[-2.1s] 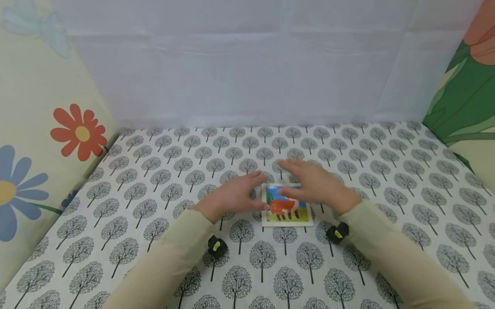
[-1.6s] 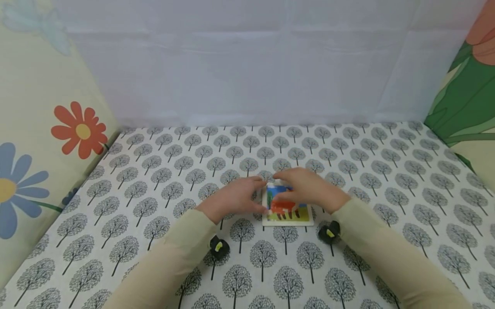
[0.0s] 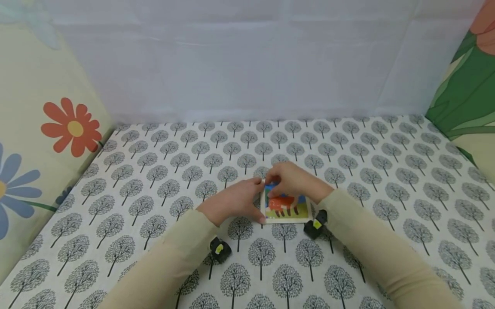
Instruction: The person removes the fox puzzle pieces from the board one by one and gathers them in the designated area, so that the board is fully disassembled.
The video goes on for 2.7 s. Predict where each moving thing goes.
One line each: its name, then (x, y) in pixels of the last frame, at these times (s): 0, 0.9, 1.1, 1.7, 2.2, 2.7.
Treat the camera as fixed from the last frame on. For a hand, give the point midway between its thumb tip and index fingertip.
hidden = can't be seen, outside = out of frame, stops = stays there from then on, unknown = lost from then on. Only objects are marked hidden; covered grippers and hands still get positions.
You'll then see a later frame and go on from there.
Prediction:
blue sky puzzle piece with green treetop: (270, 187) (270, 186) (270, 186) (271, 185) (273, 184) (280, 184)
right hand: (251, 191) (251, 188) (251, 188) (252, 188) (252, 182) (261, 177)

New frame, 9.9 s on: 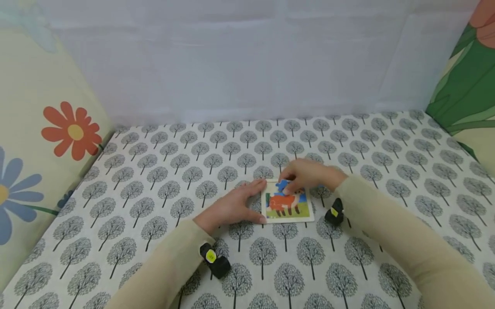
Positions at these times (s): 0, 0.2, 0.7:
blue sky puzzle piece with fox ear: (284, 185) (286, 182) (297, 176)
right hand: (266, 191) (265, 186) (278, 175)

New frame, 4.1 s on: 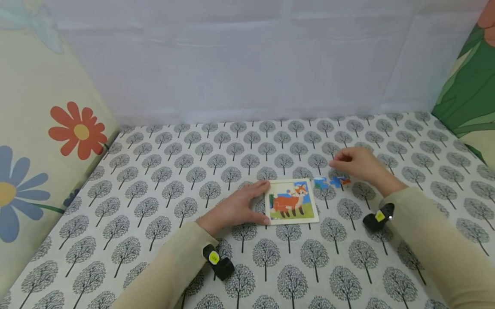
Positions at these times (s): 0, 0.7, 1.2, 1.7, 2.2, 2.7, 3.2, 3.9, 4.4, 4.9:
right hand: (315, 166) (293, 174) (283, 184) (279, 187) (278, 188) (278, 188) (278, 188) (277, 186) stops

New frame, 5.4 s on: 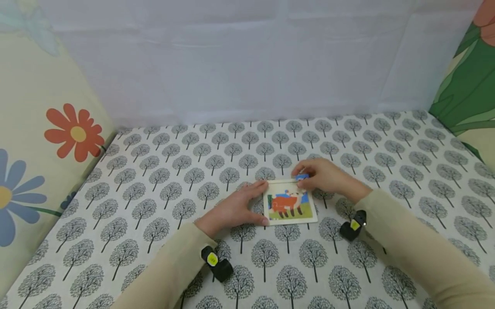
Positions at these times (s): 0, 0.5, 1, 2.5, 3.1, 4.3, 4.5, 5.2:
puzzle piece with fox face: (303, 179) (311, 178) (323, 177) (353, 177) (356, 178) stops
right hand: (278, 180) (287, 178) (301, 176) (330, 171) (331, 172) (332, 177) (332, 177) (335, 171)

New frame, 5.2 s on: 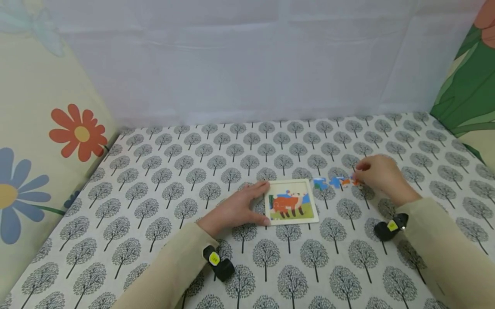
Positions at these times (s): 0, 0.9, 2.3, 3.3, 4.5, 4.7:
right hand: (336, 172) (318, 165) (279, 179) (257, 196) (256, 201) (257, 201)

